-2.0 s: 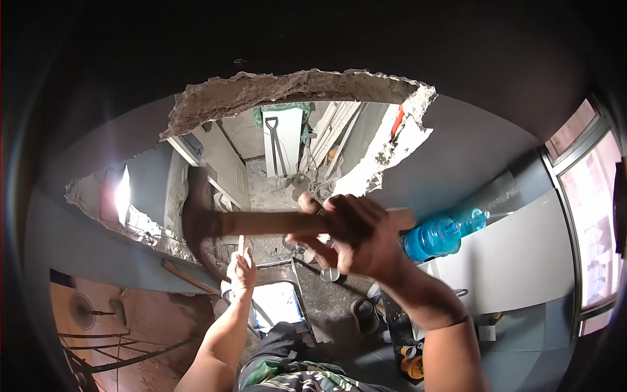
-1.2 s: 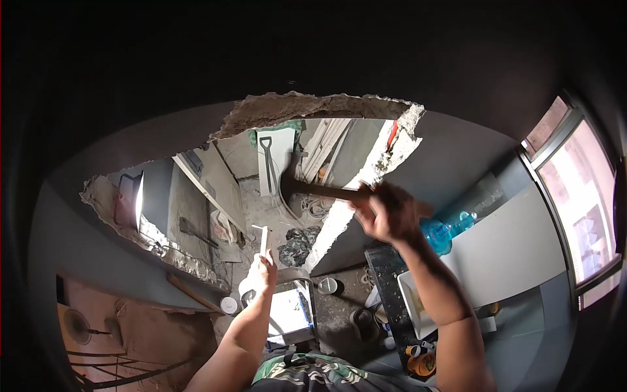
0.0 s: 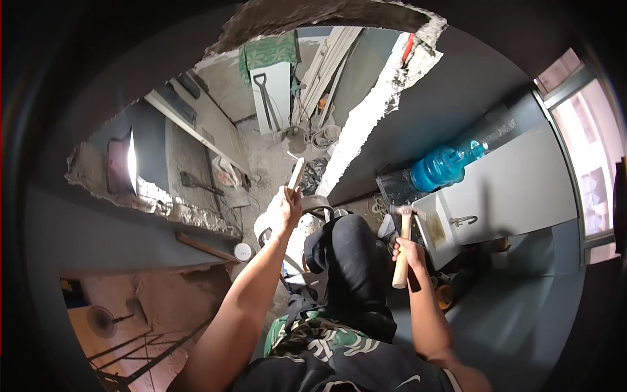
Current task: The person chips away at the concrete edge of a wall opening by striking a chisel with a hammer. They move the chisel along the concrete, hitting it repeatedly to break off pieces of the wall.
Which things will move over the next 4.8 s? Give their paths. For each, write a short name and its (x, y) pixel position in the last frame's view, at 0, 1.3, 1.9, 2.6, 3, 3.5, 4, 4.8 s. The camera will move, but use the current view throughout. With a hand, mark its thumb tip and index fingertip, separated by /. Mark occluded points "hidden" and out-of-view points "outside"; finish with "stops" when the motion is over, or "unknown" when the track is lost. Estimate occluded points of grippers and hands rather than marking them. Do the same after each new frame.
claw hammer with wooden handle: (405, 240) (393, 61) (452, 90) (390, 67) (409, 61) (401, 60) (429, 116) (416, 66)
chisel (wooden stick with a metal spike): (295, 179) (350, 35) (355, 32) (354, 35) (357, 31) (361, 28) (388, 59) (375, 29)
left hand: (298, 187)/(290, 194) (347, 42)/(344, 65) (353, 38)/(349, 64) (351, 39)/(346, 62) (354, 33)/(352, 58) (362, 24)/(364, 49) (387, 63)/(369, 80) (375, 29)/(372, 59)
right hand: (400, 236)/(398, 238) (393, 82)/(376, 89) (431, 98)/(398, 92) (391, 84)/(370, 93) (405, 78)/(381, 88) (405, 65)/(385, 85) (433, 127)/(406, 136) (424, 72)/(396, 83)

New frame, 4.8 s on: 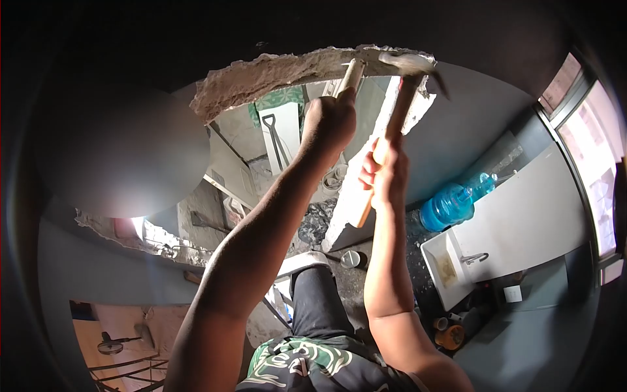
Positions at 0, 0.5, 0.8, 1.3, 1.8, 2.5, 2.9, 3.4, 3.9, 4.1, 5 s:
claw hammer with wooden handle: (395, 125) (447, 140) (393, 135) (449, 140) (447, 140) (443, 143) (419, 145) (404, 145) (382, 143) (392, 135) (342, 278)
chisel (wooden stick with a metal spike): (348, 86) (351, 85) (352, 84) (348, 87) (350, 86) (347, 86) (343, 88) (345, 90) (343, 91) (347, 87) (315, 107)
left hand: (347, 87)/(348, 121) (353, 88)/(353, 112) (353, 85)/(356, 119) (350, 88)/(348, 114) (354, 84)/(353, 112) (350, 85)/(349, 119) (344, 88)/(342, 116) (346, 89)/(341, 124) (348, 82)/(345, 115) (351, 75)/(356, 106) (319, 117)/(316, 129)
right hand: (403, 132)/(374, 148) (448, 150)/(410, 152) (403, 136)/(375, 157) (449, 148)/(407, 148) (437, 139)/(400, 152) (453, 146)/(413, 156) (422, 143)/(385, 155) (400, 140)/(370, 153) (389, 132)/(368, 149) (391, 128)/(369, 142) (326, 291)/(327, 297)

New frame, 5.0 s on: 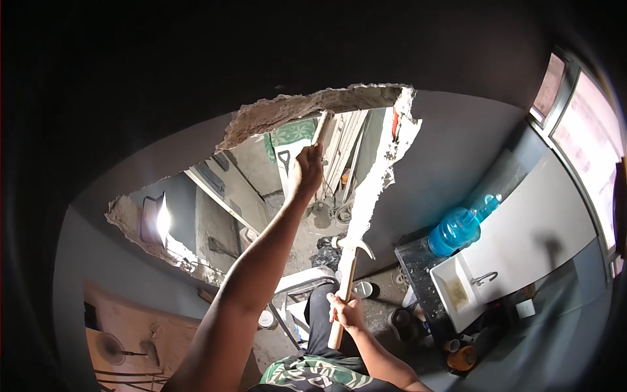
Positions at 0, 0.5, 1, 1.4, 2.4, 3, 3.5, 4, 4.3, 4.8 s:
claw hammer with wooden handle: (346, 282) (351, 290) (346, 291) (337, 288) (333, 278) (333, 276) (392, 197) (372, 160) (423, 153) (407, 152)
chisel (wooden stick with a metal spike): (319, 135) (341, 169) (284, 257) (280, 260) (286, 262) (325, 182) (345, 118) (350, 117) stops
left hand: (322, 142)/(321, 153) (342, 178)/(333, 187) (294, 267)/(296, 264) (293, 268)/(292, 274) (295, 273)/(286, 279) (324, 200)/(315, 199) (348, 125)/(338, 132) (353, 124)/(342, 131) (359, 123)/(349, 133) (355, 123)/(341, 128)
right hand: (332, 294)/(333, 300) (338, 293)/(339, 301) (336, 292)/(338, 304) (328, 288)/(328, 298) (323, 274)/(323, 282) (323, 275)/(323, 282) (378, 207)/(378, 207) (387, 149)/(370, 163) (426, 154)/(399, 156) (407, 150)/(386, 156)

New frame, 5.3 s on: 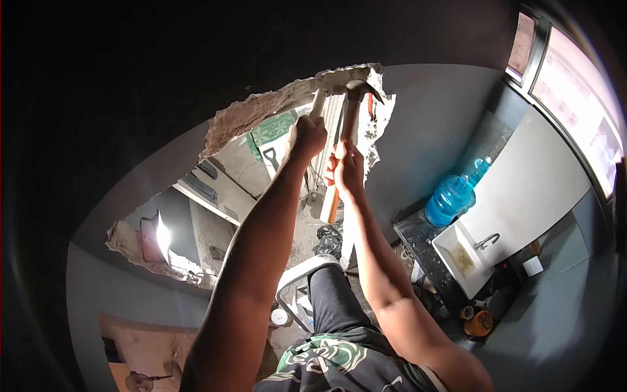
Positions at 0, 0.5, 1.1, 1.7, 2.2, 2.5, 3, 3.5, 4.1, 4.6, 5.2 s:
claw hammer with wooden handle: (345, 142) (358, 139) (353, 135) (375, 225) (364, 203) (345, 166) (330, 147) (315, 158) (307, 182) (328, 144) (298, 188)
chisel (wooden stick with a metal spike): (316, 109) (318, 105) (319, 104) (303, 118) (303, 118) (304, 123) (300, 122) (303, 125) (289, 120) (294, 114) (295, 122)
left hand: (322, 114)/(311, 122) (322, 113)/(311, 121) (326, 116)/(321, 115) (302, 132)/(295, 124) (302, 130)/(299, 132) (306, 136)/(306, 142) (302, 128)/(302, 124) (309, 130)/(304, 132) (304, 134)/(299, 138) (308, 125)/(295, 117) (303, 131)/(299, 140)
right hand: (348, 135)/(336, 151) (354, 137)/(336, 149) (362, 127)/(348, 142) (369, 238)/(374, 244) (359, 217)/(363, 222) (346, 176)/(355, 177) (342, 151)/(345, 149) (331, 164)/(334, 157) (326, 169)/(323, 164) (342, 153)/(345, 151) (318, 184)/(314, 173)

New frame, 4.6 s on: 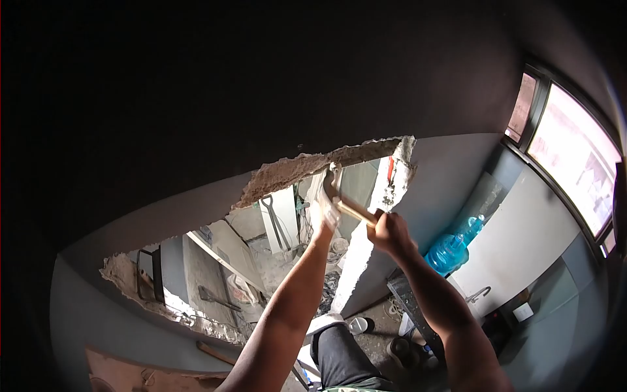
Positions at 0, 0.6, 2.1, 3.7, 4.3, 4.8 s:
claw hammer with wooden handle: (360, 212) (335, 255) (371, 313) (359, 222) (369, 213) (386, 308)
chisel (wooden stick with a metal spike): (334, 179) (329, 185) (334, 184) (325, 183) (324, 178) (343, 238)
left hand: (347, 193)/(334, 182) (337, 196)/(331, 203) (338, 196)/(333, 204) (332, 195)/(327, 198) (328, 190)/(326, 197) (344, 252)/(325, 255)
right hand: (372, 222)/(376, 220) (354, 253)/(353, 242) (380, 313)/(385, 312) (373, 226)/(376, 215) (386, 216)/(389, 211) (400, 318)/(382, 316)

